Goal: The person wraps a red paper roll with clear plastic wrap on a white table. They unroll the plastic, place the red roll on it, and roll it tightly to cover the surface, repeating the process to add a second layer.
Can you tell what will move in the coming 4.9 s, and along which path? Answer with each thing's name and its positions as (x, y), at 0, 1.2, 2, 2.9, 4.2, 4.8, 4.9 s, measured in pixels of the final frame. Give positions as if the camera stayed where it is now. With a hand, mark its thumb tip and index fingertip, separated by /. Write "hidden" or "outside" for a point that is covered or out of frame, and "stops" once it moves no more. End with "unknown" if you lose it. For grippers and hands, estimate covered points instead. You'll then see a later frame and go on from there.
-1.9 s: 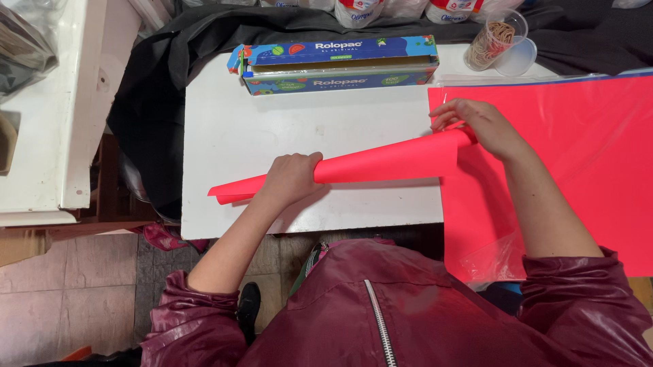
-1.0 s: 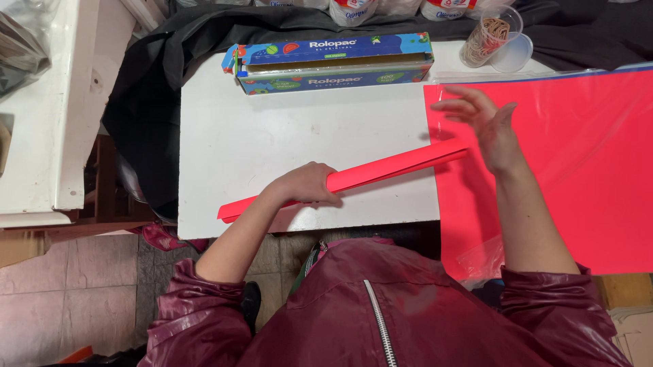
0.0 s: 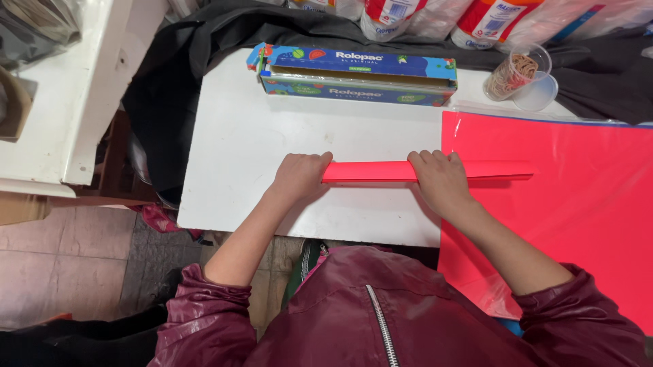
red paper roll: (406, 171) (470, 68) (464, 65) (475, 70) (462, 63) (478, 47) (480, 50)
left hand: (325, 184)/(324, 169) (269, 72)/(267, 39) (265, 63)/(266, 40) (269, 64)/(266, 41) (268, 64)/(265, 40) (266, 46)/(263, 29) (267, 45)/(263, 28)
right hand: (418, 184)/(415, 165) (460, 93)/(452, 79) (449, 84)/(449, 77) (450, 86)/(467, 91) (451, 81)/(464, 64) (459, 64)/(473, 51) (460, 64)/(475, 52)

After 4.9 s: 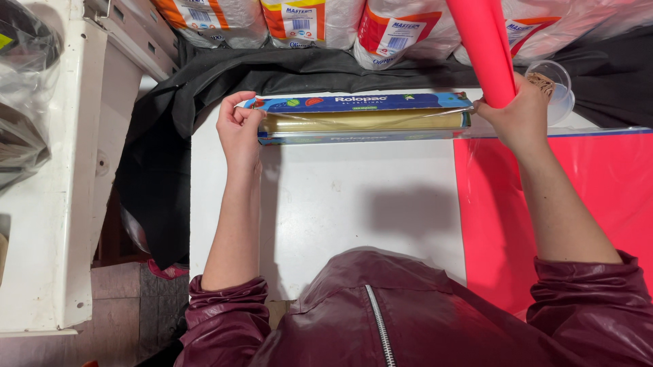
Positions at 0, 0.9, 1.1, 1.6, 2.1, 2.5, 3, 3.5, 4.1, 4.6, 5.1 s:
red paper roll: (498, 90) (560, 76) (566, 77) (584, 87) (598, 211) (512, 233) (503, 235) (610, 198) (512, 233) (504, 236) (508, 237)
clear plastic wrap sheet: (367, 121) (377, 88) (379, 84) (384, 60) (392, 181) (373, 199) (368, 194) (393, 161) (371, 197) (377, 184) (378, 183)
left hand: (260, 115)/(253, 97) (244, 78)/(233, 57) (238, 70)/(226, 47) (222, 30)/(193, 50) (246, 229)/(233, 222) (265, 267)/(262, 258) (268, 268)/(273, 260) (243, 232)/(236, 222) (263, 289)/(267, 264) (263, 152)/(262, 139) (253, 152)/(243, 136)
right hand: (476, 105)/(492, 91) (516, 79)/(529, 78) (536, 66)/(550, 64) (580, 35)/(592, 28) (555, 189)/(585, 194) (496, 239)/(522, 234) (489, 240)/(512, 236) (568, 180)/(590, 182) (492, 245)/(509, 237) (486, 246)/(499, 238) (488, 247)/(498, 239)

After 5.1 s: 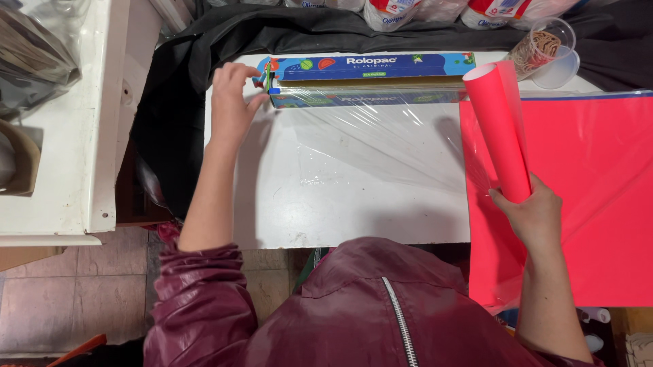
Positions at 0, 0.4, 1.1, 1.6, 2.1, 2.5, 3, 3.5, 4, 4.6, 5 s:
red paper roll: (513, 181) (518, 178) (503, 180) (475, 188) (519, 180) (425, 161) (398, 166) (403, 159) stops
clear plastic wrap sheet: (386, 144) (387, 145) (378, 157) (377, 155) (376, 152) (368, 154) (367, 122) stops
left hand: (267, 97)/(259, 77) (309, 128)/(299, 129) (286, 177)/(276, 180) (288, 188)/(277, 182) (287, 193)/(278, 186) (272, 186)/(263, 180) (354, 179)/(348, 151) (356, 169)/(358, 149) (356, 172)/(358, 154) stops
right hand: (494, 192)/(503, 185) (498, 190)/(507, 184) (490, 190)/(509, 189) (465, 195)/(477, 180) (500, 189)/(519, 166) (410, 175)/(419, 150) (385, 177)/(383, 153) (390, 172)/(389, 149) (388, 175)/(389, 152) (389, 176)/(388, 150) (355, 134)/(351, 110)

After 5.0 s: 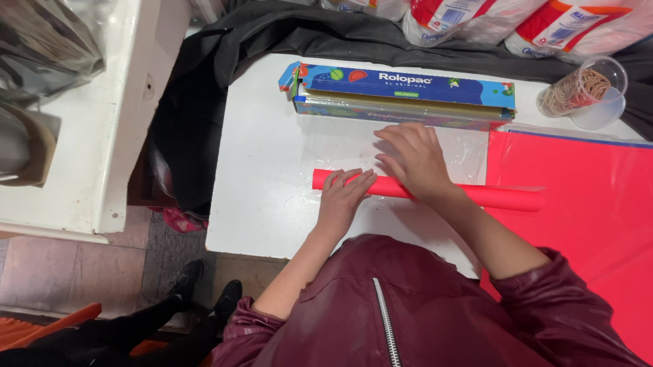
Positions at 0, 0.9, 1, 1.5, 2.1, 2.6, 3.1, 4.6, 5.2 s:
clear plastic wrap sheet: (380, 155) (380, 155) (380, 155) (380, 155) (380, 155) (380, 155) (380, 155) (380, 155) (415, 160)
right hand: (377, 157)/(377, 132) (305, 101)/(304, 102) (306, 100)/(305, 101) (309, 99)/(306, 99) (350, 103)/(349, 105) (427, 109)/(425, 112) (479, 115)/(476, 118) (468, 226)/(477, 216) (470, 212)/(475, 216)

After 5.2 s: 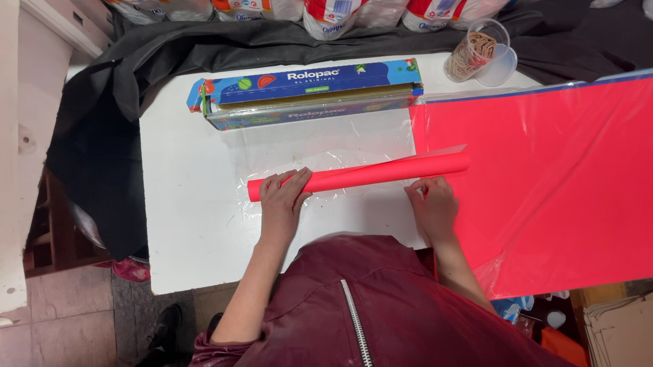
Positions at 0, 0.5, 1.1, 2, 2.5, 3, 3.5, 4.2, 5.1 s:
left hand: (312, 193)/(311, 172) (312, 193)/(311, 172) (312, 193)/(311, 172) (313, 194)/(312, 175) (311, 193)/(312, 174) (311, 193)/(311, 174) (316, 211)/(298, 192) (299, 191)/(293, 189) (259, 208)/(245, 204)
right hand: (408, 190)/(413, 193) (416, 181)/(425, 180) (419, 175)/(426, 172) (357, 194)/(361, 191) (350, 184)/(355, 183) (348, 179)/(354, 177) stops

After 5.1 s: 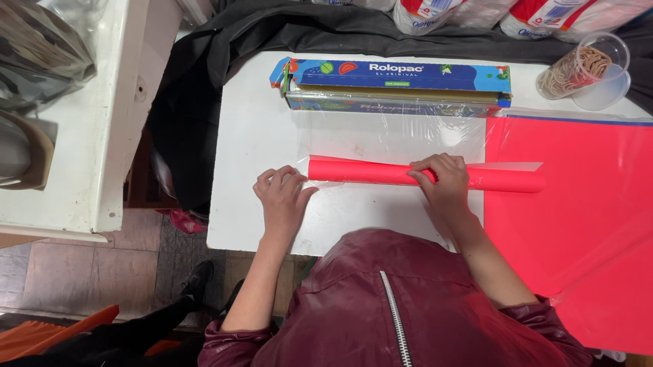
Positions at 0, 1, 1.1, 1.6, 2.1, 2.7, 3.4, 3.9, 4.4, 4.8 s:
red paper roll: (422, 175) (422, 174) (422, 173) (422, 172) (421, 173) (425, 171) (423, 162) (423, 157) (424, 149) (422, 150)
clear plastic wrap sheet: (390, 149) (390, 144) (390, 143) (390, 143) (390, 145) (393, 143) (393, 139) stops
left hand: (316, 187)/(304, 180) (314, 168)/(311, 166) (314, 166)/(309, 164) (350, 199)/(360, 186) (378, 185)/(388, 161) (375, 177)/(384, 159) (374, 172)/(377, 154) (373, 168)/(379, 144) (376, 158)/(374, 138) (369, 157)/(372, 139)
right hand: (409, 171)/(415, 171) (409, 169)/(415, 168) (409, 167)/(415, 167) (409, 166)/(416, 166) (408, 165)/(415, 162) (426, 181)/(431, 161) (425, 178)/(432, 154) (429, 172)/(432, 150) (434, 156)/(439, 140) (434, 153)/(440, 138)

